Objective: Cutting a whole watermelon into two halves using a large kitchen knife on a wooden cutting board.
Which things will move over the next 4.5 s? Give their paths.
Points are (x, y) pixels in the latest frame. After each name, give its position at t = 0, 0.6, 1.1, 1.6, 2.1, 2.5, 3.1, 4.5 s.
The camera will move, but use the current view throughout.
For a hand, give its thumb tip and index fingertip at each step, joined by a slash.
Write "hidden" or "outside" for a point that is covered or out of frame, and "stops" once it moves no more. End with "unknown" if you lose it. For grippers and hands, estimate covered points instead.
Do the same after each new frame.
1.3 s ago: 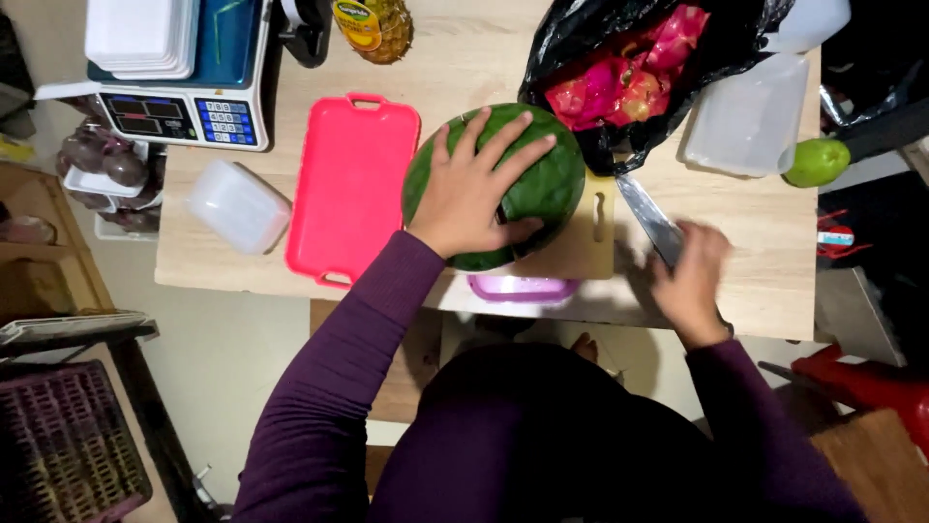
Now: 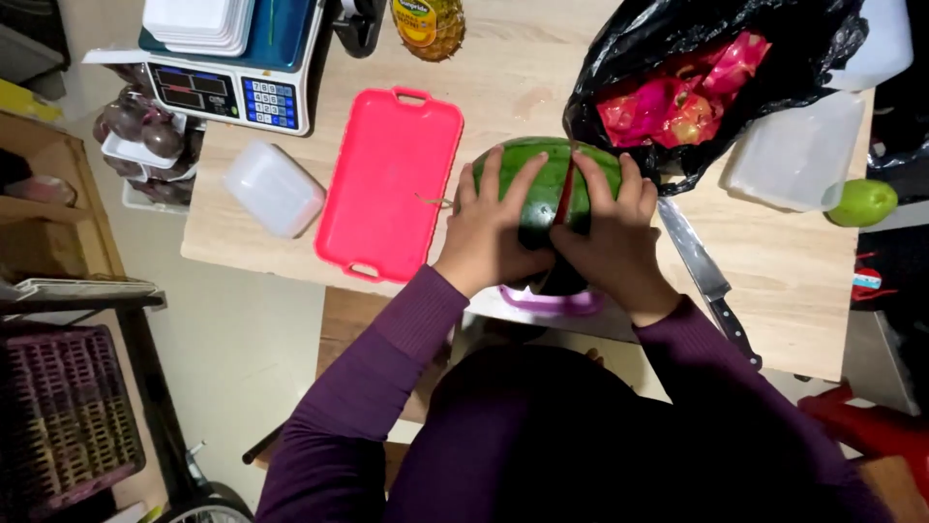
smaller watermelon half: (515, 208) (517, 210) (501, 210) (488, 200) (481, 187) (465, 172) (457, 178) (534, 14)
larger watermelon half: (598, 215) (595, 221) (584, 229) (601, 229) (618, 235) (619, 236) (617, 235) (605, 236)
left hand: (548, 263)/(540, 158) (545, 261)/(540, 157) (503, 241)/(495, 149) (485, 213)/(454, 134) (451, 171)/(445, 123) (407, 148)/(425, 133) (397, 172)/(418, 146) (484, 26)/(508, 20)
right hand: (561, 230)/(579, 157) (569, 230)/(587, 158) (609, 238)/(623, 160) (636, 229)/(678, 175) (673, 241)/(697, 192) (680, 250)/(702, 199) (673, 260)/(705, 219) (650, 260)/(693, 220)

